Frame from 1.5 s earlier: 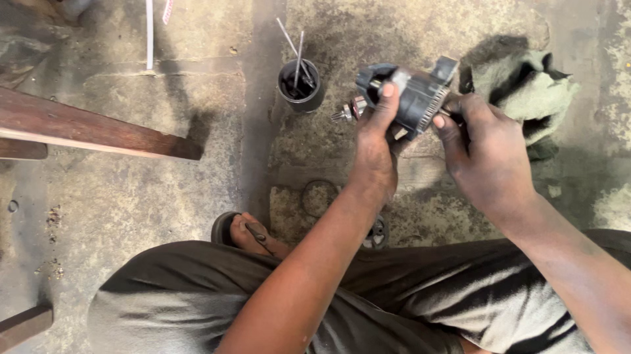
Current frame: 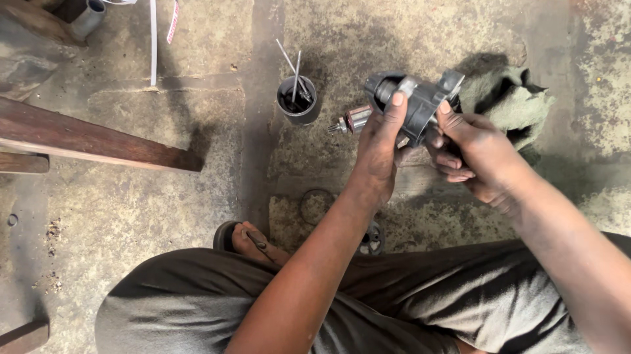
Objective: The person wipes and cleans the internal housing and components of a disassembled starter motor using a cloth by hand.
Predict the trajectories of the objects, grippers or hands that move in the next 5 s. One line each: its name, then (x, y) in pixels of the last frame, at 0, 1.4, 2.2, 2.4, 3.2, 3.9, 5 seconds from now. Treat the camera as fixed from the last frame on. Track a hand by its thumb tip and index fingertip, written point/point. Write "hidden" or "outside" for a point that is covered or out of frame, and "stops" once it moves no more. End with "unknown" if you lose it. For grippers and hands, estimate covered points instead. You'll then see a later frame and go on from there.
grey metal starter motor housing: (416, 102) (408, 87) (417, 93) (422, 90) (417, 91) (388, 17) (349, 141)
starter drive pinion gear: (392, 90) (384, 82) (394, 83) (397, 81) (391, 82) (406, 165) (406, 165)
green cloth rag: (508, 103) (508, 103) (508, 103) (508, 103) (508, 103) (488, 91) (504, 112)
left hand: (397, 98)/(410, 102) (389, 90)/(402, 83) (403, 99)/(391, 84) (405, 94)/(389, 84) (397, 93)/(409, 86) outside (324, 99)/(341, 106)
right hand: (447, 105)/(440, 141) (448, 111)/(442, 97) (440, 104)/(428, 116) (455, 96)/(443, 124) (441, 114)/(442, 133) (483, 63)/(490, 60) (540, 105)/(537, 91)

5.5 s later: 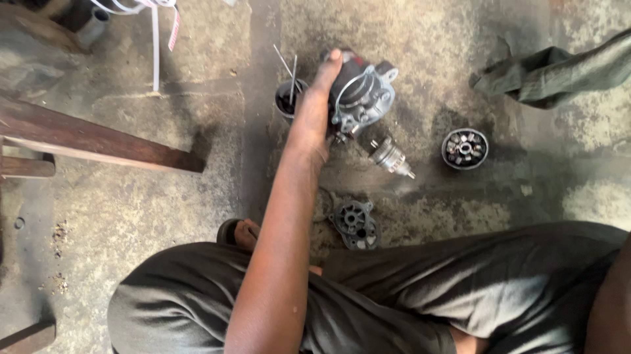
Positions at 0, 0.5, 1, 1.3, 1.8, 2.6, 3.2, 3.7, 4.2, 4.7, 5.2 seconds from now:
grey metal starter motor housing: (361, 96) (358, 93) (373, 99) (391, 102) (389, 91) (395, 108) (409, 116) (419, 113) (416, 124) (412, 116) (406, 113)
green cloth rag: (552, 74) (557, 78) (488, 86) (508, 96) (506, 92) (440, 91) (452, 103) (444, 101) (436, 107) (467, 80) (458, 92)
left hand: (333, 59)/(346, 69) (327, 51)/(353, 62) (341, 60)/(365, 75) (360, 67)/(379, 79) (350, 59)/(378, 77) (367, 71)/(385, 85) (387, 75)/(401, 92) (392, 69)/(416, 81) (389, 82)/(412, 98) (381, 75)/(407, 93) (373, 75)/(398, 88)
right hand: (580, 64)/(581, 49) (594, 45)/(593, 37) (487, 69)/(488, 65) (428, 85)/(432, 78) (446, 103)/(434, 88) (468, 120)/(434, 105) (456, 115)/(432, 80) (438, 102)/(442, 91) (431, 102)/(442, 97) (467, 91)/(462, 87) (459, 104)/(456, 88)

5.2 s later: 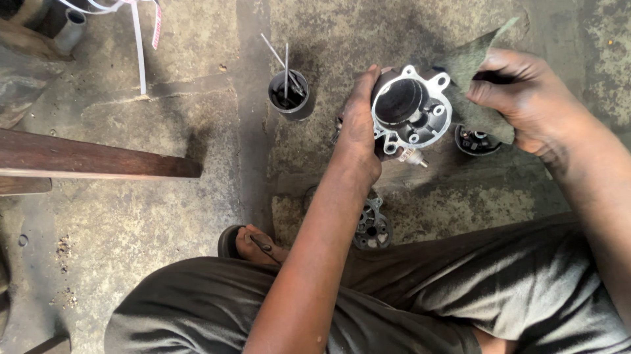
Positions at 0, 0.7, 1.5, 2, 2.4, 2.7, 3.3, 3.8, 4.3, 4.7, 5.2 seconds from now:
grey metal starter motor housing: (411, 109) (410, 113) (422, 124) (425, 124) (423, 129) (430, 127) (403, 109) (392, 101) (400, 109) (408, 116) (409, 109)
green cloth rag: (469, 79) (472, 101) (478, 84) (483, 82) (488, 76) (502, 69) (480, 92) (453, 81) (461, 100) (454, 117) (465, 103)
left hand: (371, 68)/(400, 81) (377, 69)/(401, 82) (393, 77)/(416, 88) (399, 74)/(421, 89) (411, 80)/(420, 106) (407, 78)/(430, 95) (362, 77)/(388, 83) (346, 74)/(374, 81) (365, 78)/(394, 88) (381, 78)/(402, 83) (368, 81)/(400, 86)
right hand: (471, 92)/(467, 74) (464, 105)/(446, 77) (436, 106)/(442, 93) (458, 112)/(458, 118) (434, 111)/(457, 117) (457, 72)/(463, 108) (472, 68)/(470, 57) (479, 69)/(471, 33) (422, 100)/(417, 99) (440, 99)/(446, 112) (455, 104)/(448, 101)

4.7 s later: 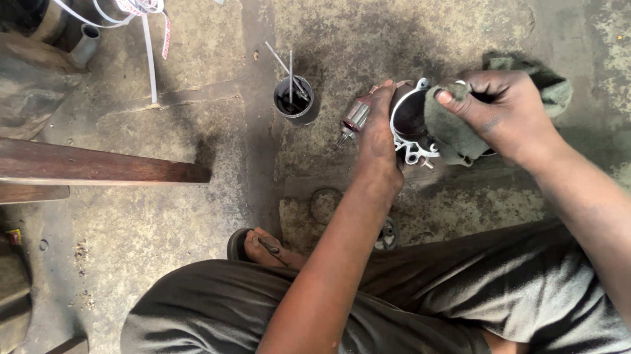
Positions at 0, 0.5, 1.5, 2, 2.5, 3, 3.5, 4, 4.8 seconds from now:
grey metal starter motor housing: (414, 120) (415, 113) (404, 116) (390, 117) (406, 115) (405, 111) (385, 88) (391, 88) (410, 99)
green cloth rag: (461, 120) (472, 106) (468, 111) (521, 99) (526, 77) (512, 88) (522, 97) (477, 114) (490, 105)
left hand: (385, 83)/(408, 87) (373, 86)/(406, 90) (371, 82)/(394, 88) (345, 98)/(367, 87) (361, 98)/(389, 87) (354, 97)/(388, 76) (334, 84)/(359, 68) (351, 76)/(345, 74) (389, 74)/(355, 84)
right hand: (446, 103)/(453, 115) (461, 107)/(455, 104) (461, 106)/(457, 100) (439, 117)/(420, 116) (459, 93)/(453, 119) (452, 107)/(440, 109) (460, 90)/(481, 75) (482, 78)/(489, 74) (435, 93)/(458, 74)

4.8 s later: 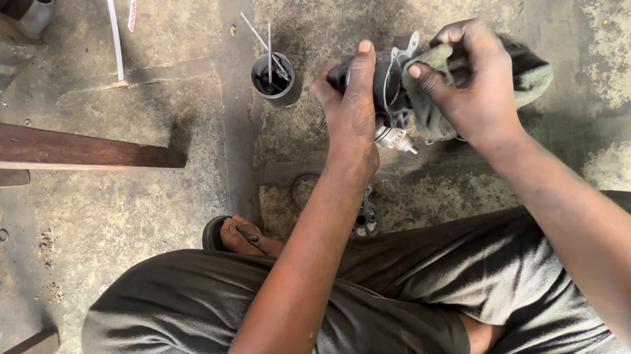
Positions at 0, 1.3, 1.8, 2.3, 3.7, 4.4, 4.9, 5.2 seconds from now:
grey metal starter motor housing: (388, 81) (397, 94) (388, 96) (367, 98) (355, 86) (369, 79) (372, 88) (365, 90)
green cloth rag: (468, 87) (464, 90) (516, 75) (515, 81) (505, 84) (474, 69) (456, 78) (502, 84)
left hand: (366, 52)/(332, 64) (368, 59)/(337, 72) (356, 66)/(328, 91) (340, 72)/(315, 90) (347, 53)/(295, 50) (339, 49)/(323, 51) (341, 51)/(325, 58) (338, 55)/(317, 66)
right hand: (414, 73)/(438, 53) (472, 45)/(483, 44) (427, 79)/(421, 77) (421, 91)/(387, 79) (388, 122)/(372, 101) (475, 72)/(469, 72) (475, 51)/(473, 57) (399, 115)/(382, 100)

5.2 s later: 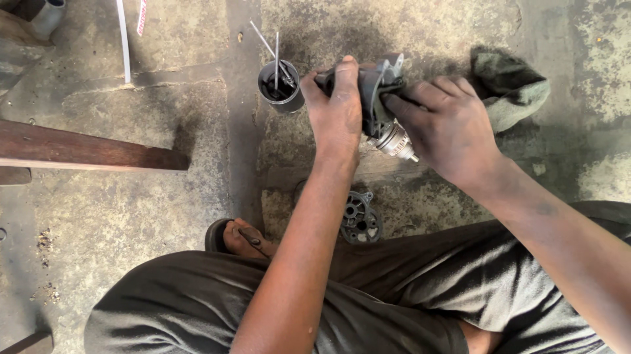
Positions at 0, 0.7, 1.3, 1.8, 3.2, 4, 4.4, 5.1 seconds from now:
grey metal starter motor housing: (373, 93) (349, 76) (374, 85) (376, 85) (355, 75) (366, 80) (372, 84) (389, 92)
green cloth rag: (505, 90) (453, 103) (504, 92) (505, 95) (475, 87) (498, 93) (461, 84) (467, 82)
left hand: (349, 59)/(326, 70) (323, 29)/(311, 30) (352, 47)/(313, 54) (363, 46)/(335, 44) (317, 35)/(308, 35) (329, 34)/(321, 38) (340, 42)/(330, 42) (367, 50)/(352, 51)
right hand: (405, 119)/(390, 103) (433, 101)/(428, 100) (386, 105)/(392, 100) (385, 123)/(379, 111) (509, 55)/(503, 55) (418, 117)/(406, 120) (503, 41)/(496, 49) (436, 84)/(439, 81)

